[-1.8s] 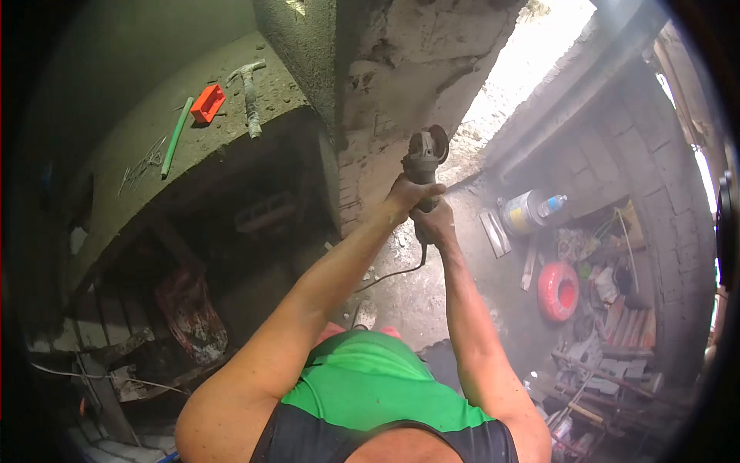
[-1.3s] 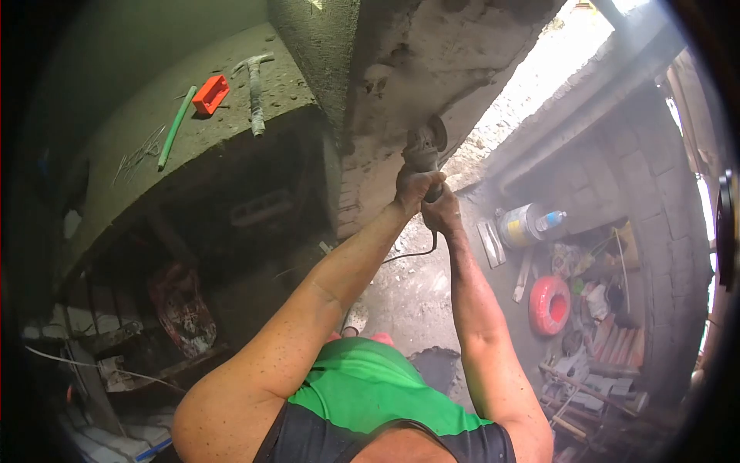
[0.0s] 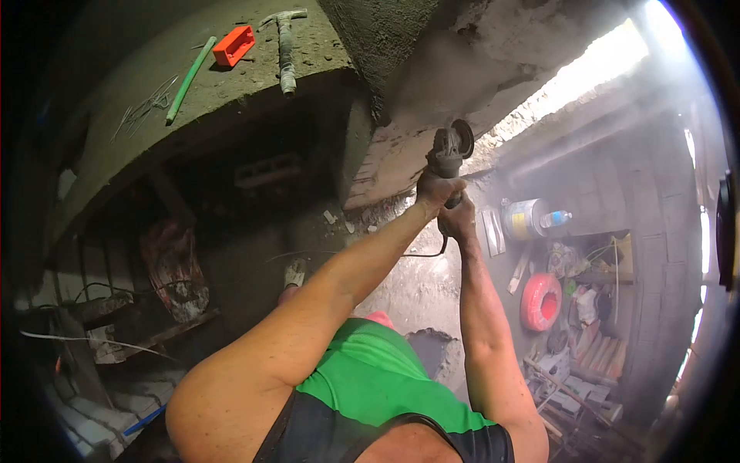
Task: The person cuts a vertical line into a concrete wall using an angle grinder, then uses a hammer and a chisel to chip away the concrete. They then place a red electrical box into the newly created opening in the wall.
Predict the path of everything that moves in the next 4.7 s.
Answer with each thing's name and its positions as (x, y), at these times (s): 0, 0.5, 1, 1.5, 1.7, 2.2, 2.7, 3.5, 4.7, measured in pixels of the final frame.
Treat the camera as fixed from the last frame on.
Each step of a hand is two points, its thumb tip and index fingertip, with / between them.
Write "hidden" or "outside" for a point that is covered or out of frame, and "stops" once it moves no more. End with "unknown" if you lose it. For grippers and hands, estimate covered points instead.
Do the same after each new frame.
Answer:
grey corded angle grinder: (446, 163) (445, 147) (438, 145) (439, 143) (439, 151) (391, 252) (383, 296) (394, 258) (386, 196)
left hand: (464, 183)/(456, 171) (461, 167)/(449, 148) (452, 164)/(443, 150) (456, 162)/(444, 149) (456, 174)/(443, 158) (396, 276)/(396, 271) (388, 317)/(387, 311) (397, 285)/(396, 277) (387, 227)/(386, 215)
right hand: (434, 198)/(450, 189) (428, 181)/(446, 170) (423, 179)/(438, 169) (427, 178)/(442, 167) (425, 187)/(439, 178) (371, 287)/(383, 279) (363, 323)/(375, 314) (368, 286)/(376, 285) (331, 240)/(376, 220)

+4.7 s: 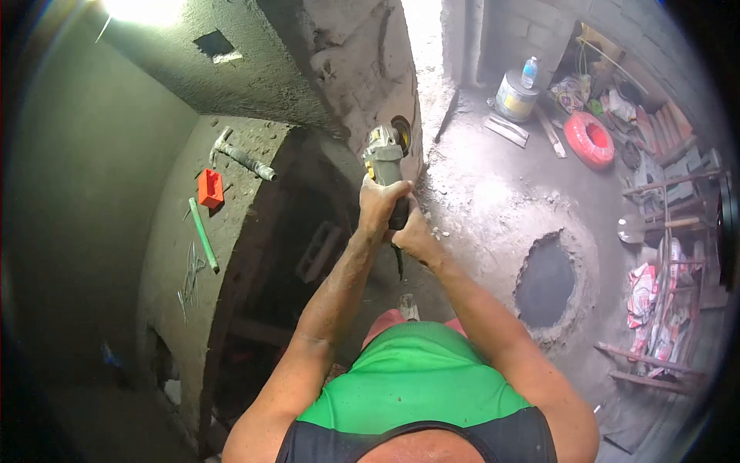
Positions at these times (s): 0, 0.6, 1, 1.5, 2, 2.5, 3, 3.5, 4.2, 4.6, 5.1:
grey corded angle grinder: (387, 169) (406, 175) (429, 165) (416, 116) (391, 84) (379, 80) (369, 81) (365, 81) (362, 93) (359, 103) (379, 119)
left hand: (406, 184)/(399, 179) (424, 192)/(418, 188) (443, 201)/(424, 183) (431, 161)/(404, 152) (410, 126)/(397, 128) (400, 120)/(387, 122) (391, 117)/(383, 123) (390, 118)/(380, 119) (388, 129)/(371, 138) (386, 135)/(363, 141) (399, 159)/(370, 147)
right hand: (385, 231)/(401, 192) (425, 196)/(428, 199) (422, 177)/(418, 177) (413, 121)/(407, 122) (382, 82)/(378, 89) (371, 80)/(371, 85) (364, 79)/(363, 84) (361, 80)/(360, 84) (354, 92)/(356, 93) (350, 97)/(351, 96) (380, 100)/(371, 120)

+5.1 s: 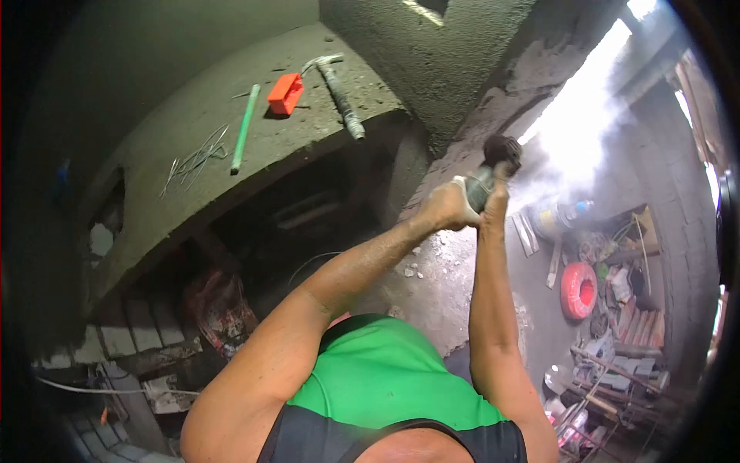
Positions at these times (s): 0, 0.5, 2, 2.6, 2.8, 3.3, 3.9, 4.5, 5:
grey corded angle grinder: (488, 177) (465, 221) (181, 96) (183, 104) (184, 105) (182, 109) (184, 101) (176, 113) (176, 113)
claw hammer: (340, 97) (340, 97) (329, 83) (342, 84) (344, 84) (367, 103) (401, 309) (439, 348) (431, 363)
left hand: (481, 221)/(460, 188) (440, 272)/(427, 233) (165, 124)/(157, 102) (171, 130)/(160, 112) (172, 131)/(161, 115) (174, 133)/(167, 115) (194, 123)/(181, 111) (588, 324)/(579, 386) (354, 309)/(352, 296)
right hand: (502, 165)/(480, 170) (460, 225)/(456, 219) (313, 103)/(332, 95) (330, 103)/(348, 95) (334, 101)/(349, 99) (312, 114)/(322, 116) (393, 316)/(402, 316) (436, 359)/(444, 354) (419, 372)/(426, 369)

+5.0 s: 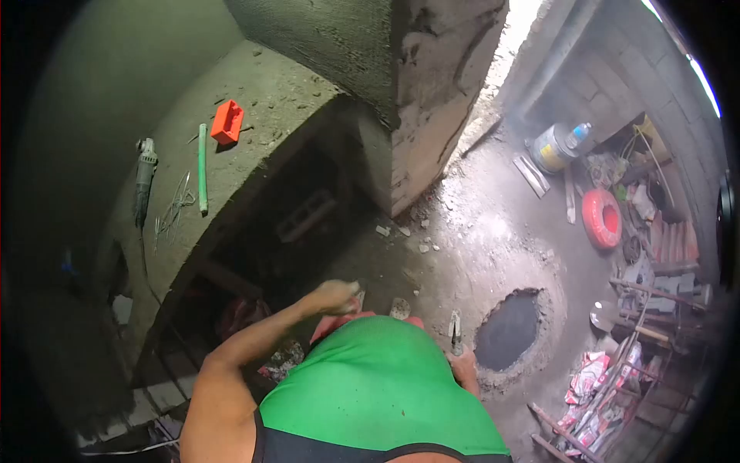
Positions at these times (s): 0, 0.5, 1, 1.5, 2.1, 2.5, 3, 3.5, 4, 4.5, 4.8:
claw hammer: (457, 340) (416, 315) (435, 323) (454, 324) (452, 333) (451, 338) (474, 363) (487, 330) (526, 271) (545, 251) (531, 241)
green-handled nail chisel: (202, 169) (202, 169) (202, 169) (202, 169) (202, 169) (201, 150) (165, 163) (402, 257) (395, 178) (440, 209) (402, 131)
left hand: (357, 308)/(354, 294) (308, 312)/(314, 311) (270, 421)/(300, 415) (205, 338)/(229, 333) (231, 455)/(260, 461) (221, 171)/(210, 166) (170, 168)/(173, 174) (383, 268)/(381, 262) (411, 188)/(405, 189) (468, 214)/(457, 217) (461, 135)/(453, 141)
right hand: (445, 354)/(452, 349) (412, 335)/(421, 330) (429, 338)/(435, 327) (444, 341)/(451, 336) (450, 363)/(455, 358) (441, 359)/(450, 356) (459, 376)/(468, 379) (477, 345)/(484, 347) (519, 282)/(525, 289) (539, 258)/(542, 266) (528, 247)/(529, 257)

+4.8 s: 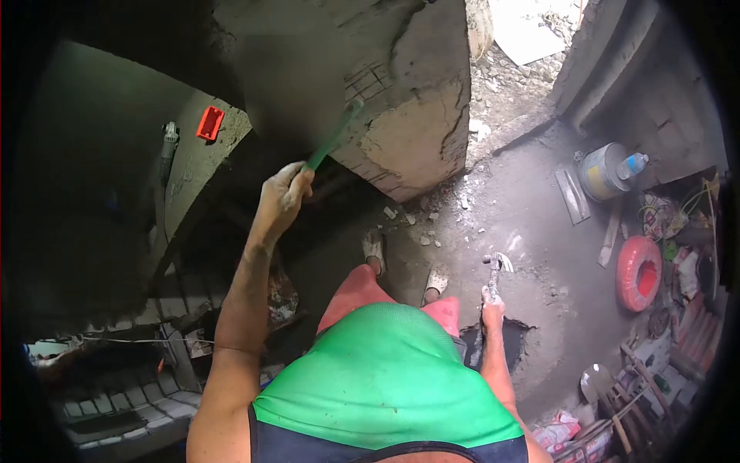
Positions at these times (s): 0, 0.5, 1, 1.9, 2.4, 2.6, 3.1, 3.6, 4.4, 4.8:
claw hammer: (494, 282) (499, 258) (459, 142) (419, 111) (429, 98) (422, 98) (399, 103) (440, 158) (391, 119) (404, 123)
green-handled nail chisel: (328, 141) (370, 120) (376, 106) (383, 104) (376, 101) (379, 100) (381, 102) (389, 128) (370, 106) (380, 110)
left hand: (308, 172)/(312, 174) (336, 150)/(332, 138) (330, 142)/(327, 131) (340, 136)/(343, 136) (338, 136)/(337, 133) (341, 134)/(343, 135) (351, 138)/(351, 138) (351, 159)/(346, 154) (336, 141)/(334, 144) (350, 139)/(349, 144)
right hand: (485, 288)/(484, 299) (497, 264)/(488, 276) (446, 165)/(445, 170) (398, 143)/(410, 147) (413, 129)/(420, 136) (398, 122)/(409, 127) (391, 120)/(404, 129) (427, 167)/(436, 181) (385, 140)/(397, 140) (395, 140)/(406, 138)

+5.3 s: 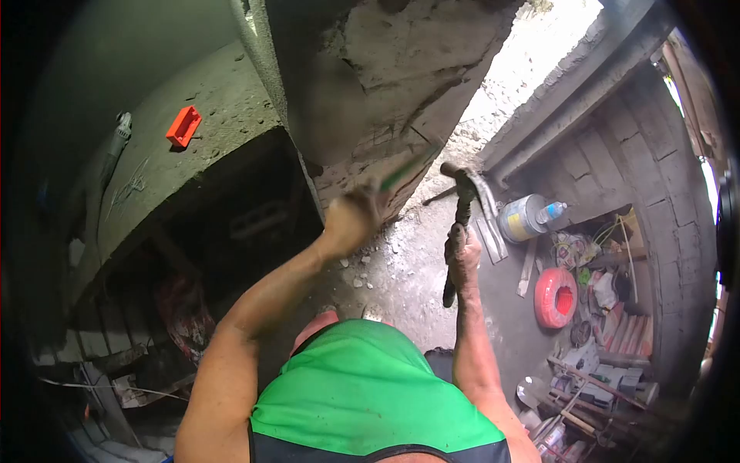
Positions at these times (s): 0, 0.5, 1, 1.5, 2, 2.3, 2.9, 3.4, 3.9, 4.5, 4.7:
claw hammer: (462, 215) (469, 197) (425, 159) (489, 177) (475, 154) (474, 141) (433, 150) (481, 165) (431, 150) (466, 135) (445, 152)
green-handled nail chisel: (401, 172) (378, 150) (377, 154) (381, 194) (378, 140) stops
left hand: (386, 192)/(371, 193) (367, 176)/(362, 192) (365, 176)/(357, 187) (368, 214)/(355, 208) (362, 166)/(352, 168) (366, 164)/(359, 151) (360, 170)/(352, 160) (363, 164)/(356, 156) (363, 157)/(363, 140) (363, 163)/(356, 145) (361, 163)/(357, 146)
right hand: (456, 226)/(451, 236) (464, 207)/(457, 221) (429, 172)/(434, 178) (482, 189)/(475, 192) (471, 169)/(467, 176) (462, 159)/(463, 165) (437, 161)/(442, 167) (476, 177)/(471, 181) (434, 159)/(437, 165) (457, 153)/(458, 164) (434, 166)/(440, 172)

